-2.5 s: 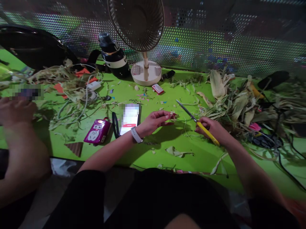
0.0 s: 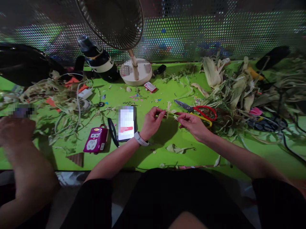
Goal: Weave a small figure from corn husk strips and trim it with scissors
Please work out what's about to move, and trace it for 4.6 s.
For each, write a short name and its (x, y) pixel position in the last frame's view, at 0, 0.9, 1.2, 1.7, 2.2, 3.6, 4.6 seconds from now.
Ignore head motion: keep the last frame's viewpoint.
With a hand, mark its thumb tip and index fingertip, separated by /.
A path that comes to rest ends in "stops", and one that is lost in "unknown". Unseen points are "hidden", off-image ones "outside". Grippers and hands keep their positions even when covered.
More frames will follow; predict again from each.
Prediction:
small woven corn husk figure: (171, 112) (173, 117) (171, 118) (171, 120) (173, 121) (175, 126) (174, 127)
left hand: (165, 112)/(163, 114) (169, 117)/(173, 115) (171, 118)/(171, 118) (168, 116)/(170, 121) (170, 128)/(172, 122) (174, 131)/(176, 129) (177, 132)/(175, 131)

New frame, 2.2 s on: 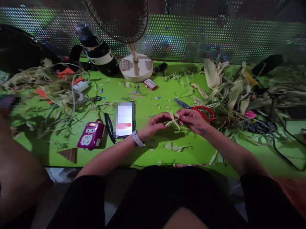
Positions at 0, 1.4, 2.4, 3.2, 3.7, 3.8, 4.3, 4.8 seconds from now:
left hand: (170, 126)/(171, 120) (174, 129)/(175, 127) (176, 130)/(174, 130) (171, 121)/(171, 122) (170, 119)/(167, 115) (170, 119)/(166, 115) (173, 122)/(169, 121) (175, 129)/(172, 125)
right hand: (180, 118)/(180, 118) (180, 122)/(179, 124) (177, 122)/(177, 124) (176, 120)/(175, 121) (180, 118)/(180, 118) (179, 120)/(178, 121) (179, 119)/(177, 120) (181, 119)/(181, 120)

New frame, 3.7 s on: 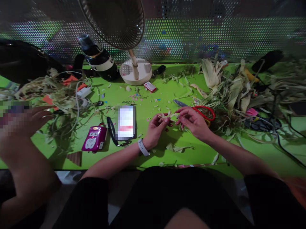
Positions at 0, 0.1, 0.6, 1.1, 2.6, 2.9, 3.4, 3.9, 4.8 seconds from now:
small woven corn husk figure: (170, 117) (170, 118) (171, 120) (174, 122) (172, 121) (173, 122) (174, 122) (174, 130) (173, 124)
left hand: (169, 120)/(167, 116) (170, 120)/(166, 116) (173, 123)/(169, 122) (175, 130)/(172, 125) (173, 127)/(170, 118) (173, 127)/(171, 123) (173, 126)/(170, 122) (176, 133)/(173, 129) (173, 128)/(172, 117)
right hand: (179, 118)/(180, 118) (178, 121)/(178, 121) (178, 120)/(177, 120) (180, 120)/(180, 121) (176, 124)/(175, 126) (176, 125)/(176, 126) (178, 123)/(179, 120) (175, 131)/(178, 131) (178, 126)/(177, 126)

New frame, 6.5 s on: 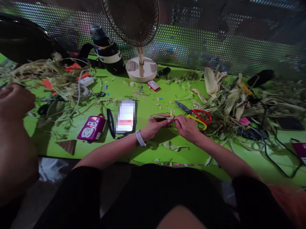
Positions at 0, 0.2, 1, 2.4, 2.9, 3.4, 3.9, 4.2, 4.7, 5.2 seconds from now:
small woven corn husk figure: (170, 117) (169, 117) (170, 121) (175, 123) (169, 119) (168, 115) (167, 114) (168, 110) (168, 108) (168, 106)
left hand: (172, 121)/(171, 117) (172, 121)/(171, 117) (173, 124)/(169, 122) (174, 122)/(174, 126) (172, 121)/(173, 121) (171, 120)/(171, 119) (168, 117)/(168, 118) (169, 117)/(168, 120) (168, 116)/(168, 119) (168, 114)/(166, 116)
right hand: (174, 121)/(173, 121) (174, 121)/(172, 121) (174, 123)/(176, 125) (180, 115)/(180, 117) (173, 123)/(172, 120) (173, 128)/(169, 120) (173, 130)/(166, 120) (168, 144)/(161, 140) (222, 98)/(217, 97) (210, 101)/(209, 102)

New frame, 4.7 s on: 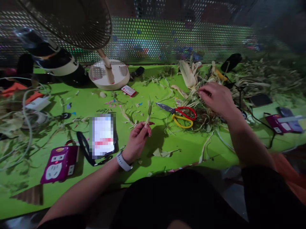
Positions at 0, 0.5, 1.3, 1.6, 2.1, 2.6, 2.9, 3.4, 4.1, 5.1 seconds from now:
small woven corn husk figure: (148, 116) (147, 114) (146, 112) (146, 111) (147, 112) (148, 113) (147, 111) (167, 77) (135, 91) (138, 111)
long pale corn husk piece: hidden (196, 96) (194, 85) (188, 65) (191, 84) (191, 86) hidden hidden hidden hidden
thin corn husk strip: hidden hidden hidden hidden hidden (197, 99) (202, 85) (189, 61) (204, 93) hidden
left hand: (150, 125)/(151, 127) (149, 123)/(149, 124) (148, 122)/(147, 122) (148, 123)/(147, 123) (149, 123)/(149, 122) (150, 123)/(150, 122) (149, 122)/(148, 121) (163, 96)/(162, 99) (137, 102)/(137, 105) (138, 119)/(138, 121)
right hand: (200, 92)/(197, 92) (191, 96)/(190, 97) (224, 42)/(228, 40) (218, 25)/(223, 21) (198, 77)/(196, 78) (196, 99)/(197, 101) (198, 82)/(203, 88) (188, 57)/(194, 68) (202, 89)/(205, 95) (199, 94)/(196, 95)

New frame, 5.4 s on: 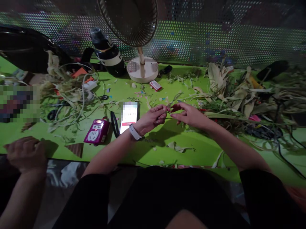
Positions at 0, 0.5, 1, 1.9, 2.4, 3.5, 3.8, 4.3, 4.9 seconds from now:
small woven corn husk figure: (171, 104) (169, 105) (171, 107) (173, 108) (173, 108) (170, 107) (174, 123) (170, 108) (171, 137)
left hand: (169, 108)/(168, 111) (167, 109)/(166, 111) (167, 112)/(167, 114) (169, 114)/(168, 116) (170, 115)/(169, 117) (168, 113)/(166, 116) (174, 126)/(174, 130) (168, 111)/(166, 115) (166, 137)/(163, 142)
right hand: (171, 118)/(169, 112) (168, 116)/(168, 116) (175, 109)/(177, 112) (180, 104)/(182, 106) (181, 103)/(183, 105) (172, 114)/(174, 117) (176, 122)/(177, 123) (173, 118)/(176, 119) (190, 117)/(191, 120)

